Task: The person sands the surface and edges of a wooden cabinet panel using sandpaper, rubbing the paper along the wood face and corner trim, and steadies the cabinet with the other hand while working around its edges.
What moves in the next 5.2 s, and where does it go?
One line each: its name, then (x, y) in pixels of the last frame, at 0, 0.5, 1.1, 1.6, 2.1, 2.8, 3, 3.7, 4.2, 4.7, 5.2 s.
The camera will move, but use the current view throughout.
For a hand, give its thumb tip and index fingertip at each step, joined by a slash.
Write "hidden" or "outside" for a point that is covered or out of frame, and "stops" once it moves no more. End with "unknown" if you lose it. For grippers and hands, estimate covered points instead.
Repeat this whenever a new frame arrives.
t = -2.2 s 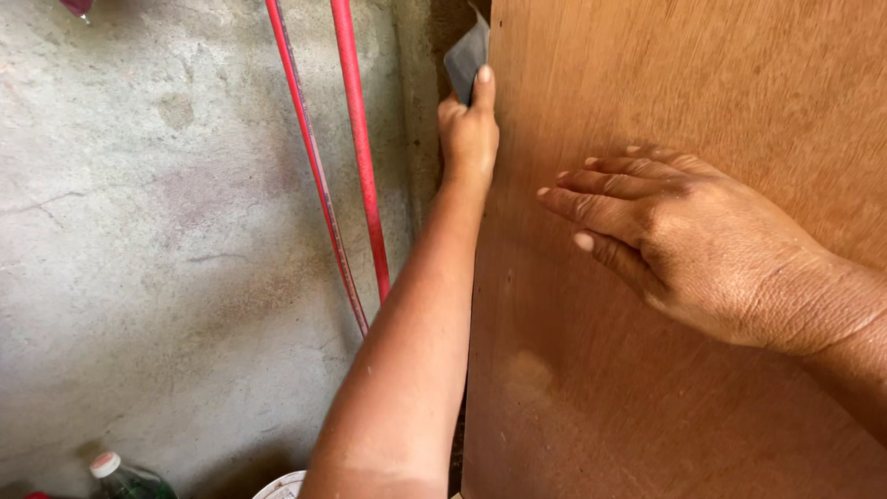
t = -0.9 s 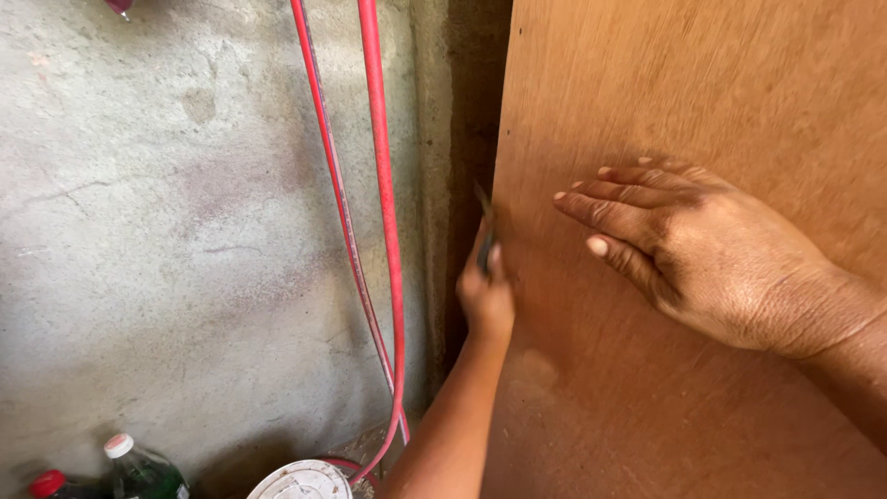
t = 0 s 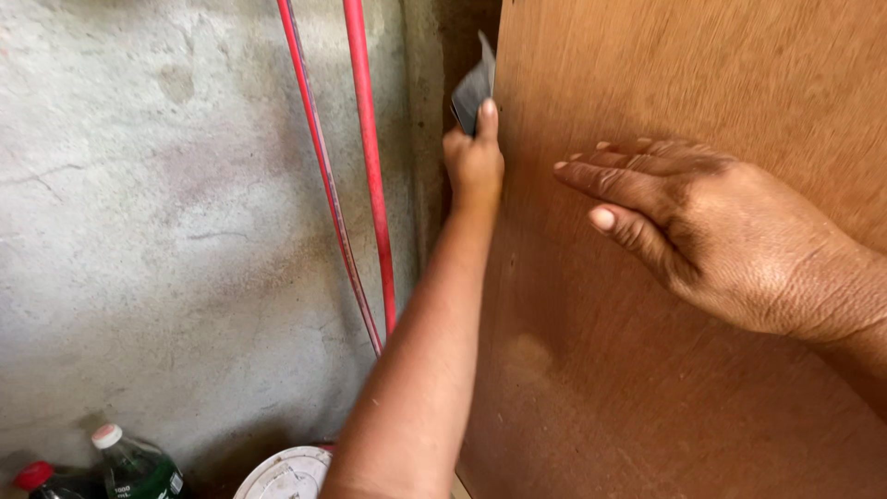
gray and tan sandpaper sheet: (474, 86) (464, 278) (462, 301) (477, 407) (518, 447) (523, 389) (514, 387) outside outside outside outside
left hand: (495, 60)/(506, 99) (472, 270)/(468, 267) (480, 309)/(478, 296) (513, 363)/(504, 348) (528, 421)/(521, 408) (558, 379)/(535, 351) (533, 411)/(520, 382) outside outside outside outside/(456, 493)
right hand: (595, 225)/(572, 168) (587, 270)/(570, 215) (599, 427)/(567, 347) (551, 423)/(517, 348) (546, 392)/(510, 332) (579, 392)/(552, 348) (583, 376)/(556, 341) (567, 445)/(532, 403) outside/(514, 491) outside/(524, 485) outside/(532, 486)

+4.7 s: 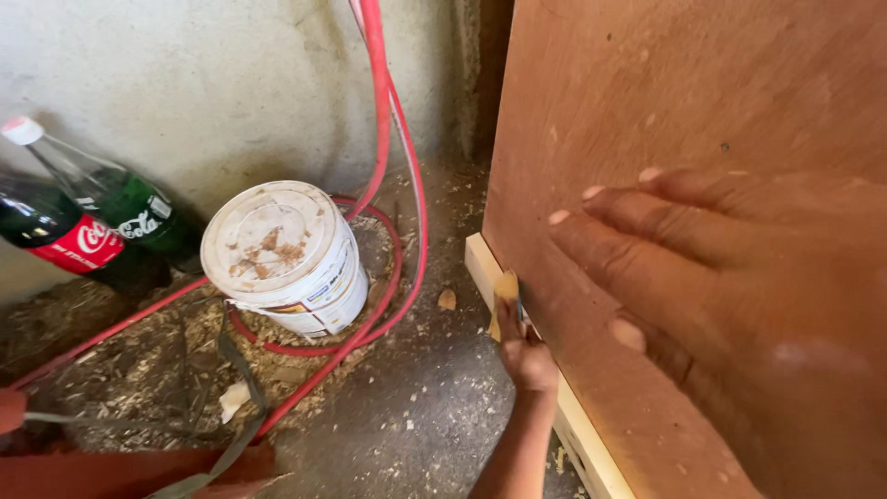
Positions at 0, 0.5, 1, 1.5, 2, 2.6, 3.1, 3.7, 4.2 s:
gray and tan sandpaper sheet: (506, 301) (492, 276) (509, 333) (546, 371) (554, 399) (529, 361) (535, 379) (584, 450) (583, 444)
left hand: (497, 305)/(503, 283) (515, 276)/(479, 256) (526, 334)/(515, 316) (558, 373)/(538, 344) (569, 405)/(568, 399) (551, 381)/(541, 362) (561, 390)/(557, 380) (609, 470)/(603, 457) (609, 468)/(601, 459)
right hand: (617, 318)/(574, 207) (641, 328)/(584, 215) (652, 305)/(604, 198) (629, 306)/(592, 208) (620, 242)/(588, 172) (632, 369)/(597, 304) (621, 423)/(606, 360) (625, 401)/(600, 345) (620, 397)/(600, 347)

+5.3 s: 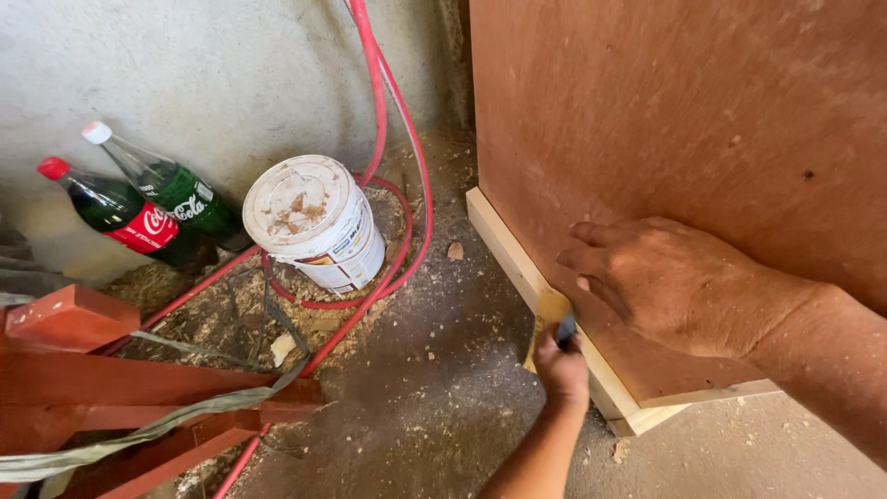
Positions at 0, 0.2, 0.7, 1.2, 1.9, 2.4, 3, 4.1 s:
gray and tan sandpaper sheet: (553, 319) (587, 363) (580, 355) (554, 325) (555, 328) (488, 231) (486, 251) (588, 398)
left hand: (577, 336)/(574, 330) (608, 379)/(603, 371) (601, 370)/(596, 361) (571, 330)/(573, 328) (573, 336)/(569, 332) (496, 234)/(494, 230) (497, 251)/(511, 257) (586, 395)/(586, 397)
right hand: (579, 289)/(569, 259) (587, 290)/(574, 263) (591, 290)/(576, 262) (578, 297)/(570, 271) (595, 292)/(589, 263) (584, 306)/(565, 276) (584, 306)/(560, 285) (537, 269)/(527, 268)

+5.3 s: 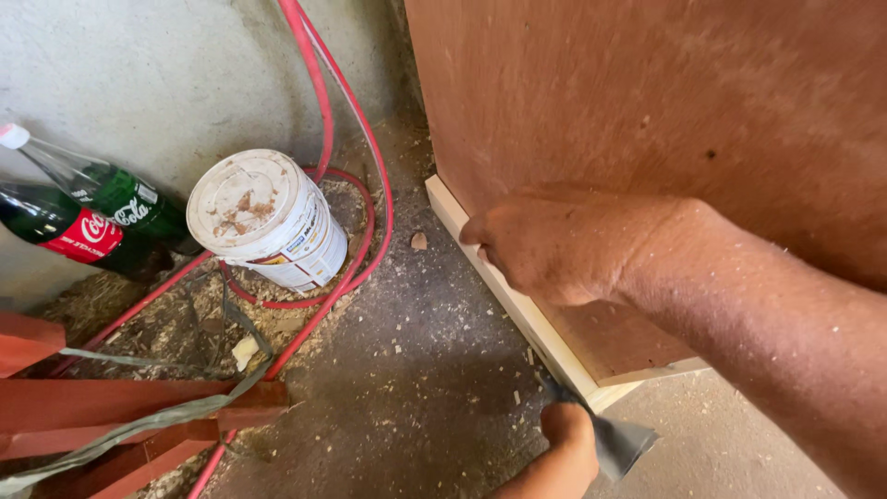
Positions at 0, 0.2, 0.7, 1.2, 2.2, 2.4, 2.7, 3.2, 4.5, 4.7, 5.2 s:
gray and tan sandpaper sheet: (610, 438) (601, 438) (586, 424) (617, 315) hidden hidden hidden outside (805, 343) outside outside
left hand: (583, 406)/(585, 412) (577, 406)/(580, 413) (564, 386)/(570, 394) (651, 351)/(620, 313) unknown
right hand: (506, 264)/(478, 251) (523, 252)/(485, 244) (509, 253)/(487, 241) (521, 211)/(502, 200) unknown

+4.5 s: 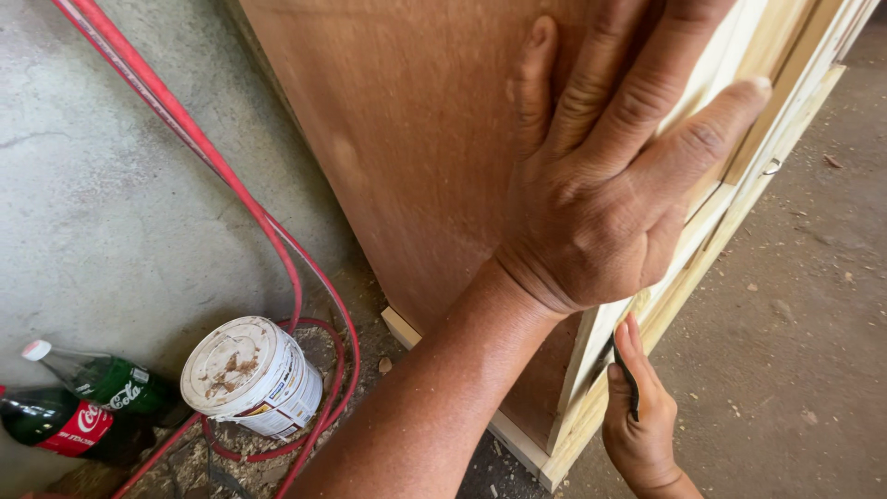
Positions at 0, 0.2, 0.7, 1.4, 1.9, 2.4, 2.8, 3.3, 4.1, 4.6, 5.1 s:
gray and tan sandpaper sheet: (625, 374) (678, 313) (673, 324) hidden hidden hidden hidden (676, 269) (660, 289) (691, 259) hidden
left hand: (683, 135)/(754, 93) (706, 126)/(773, 82) (711, 129)/(768, 86) (797, 182)/(770, 173) (736, 211)/(693, 197) (726, 215)/(680, 193) (726, 208)/(680, 204) (642, 333)/(661, 258) (642, 353)/(660, 287) (642, 359)/(663, 297) (681, 315)/(657, 293)
right hand: (616, 350)/(624, 306) (648, 289)/(652, 258) (642, 311)/(648, 276) (635, 312)/(621, 301) (644, 306)/(635, 293) (653, 254)/(647, 241) (642, 298)/(640, 281) (668, 263)/(671, 246) (670, 260)/(660, 269) (686, 249)/(684, 254) (652, 284)/(647, 278)

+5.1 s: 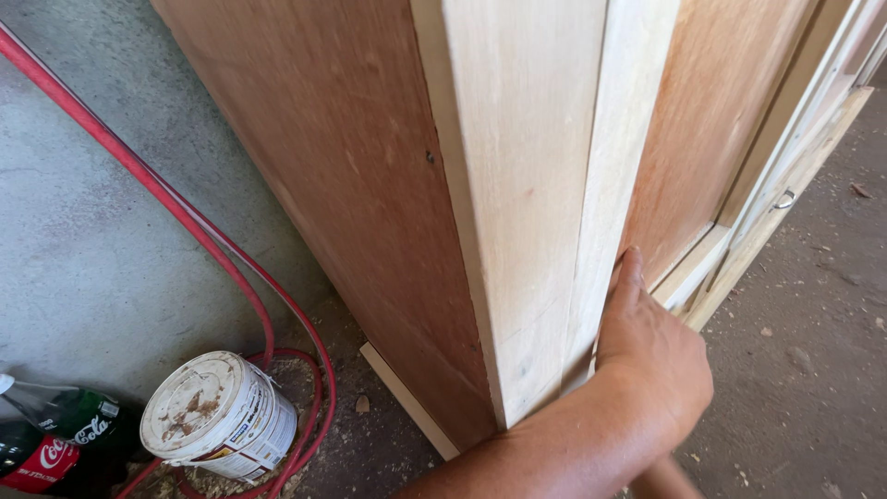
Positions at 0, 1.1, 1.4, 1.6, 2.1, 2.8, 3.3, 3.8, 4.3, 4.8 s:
gray and tan sandpaper sheet: hidden hidden hidden hidden hidden (710, 293) (715, 289) (705, 376) hidden hidden
left hand: (663, 385)/(639, 353) (688, 334)/(689, 346) (673, 351)/(663, 358) (665, 362)/(642, 359) (686, 346)/(676, 287) (675, 338)/(675, 300) (682, 336)/(680, 303) (674, 358)/(677, 342) (677, 417)/(664, 426) (690, 373)/(664, 381)
right hand: (646, 333)/(642, 324) (609, 358)/(608, 358) (613, 347)/(611, 344) (622, 357)/(617, 344) (665, 337)/(665, 312) (726, 284)/(700, 296) (730, 268)/(711, 272) (653, 365)/(636, 361) (617, 388)/(603, 383) (579, 419)/(580, 417)

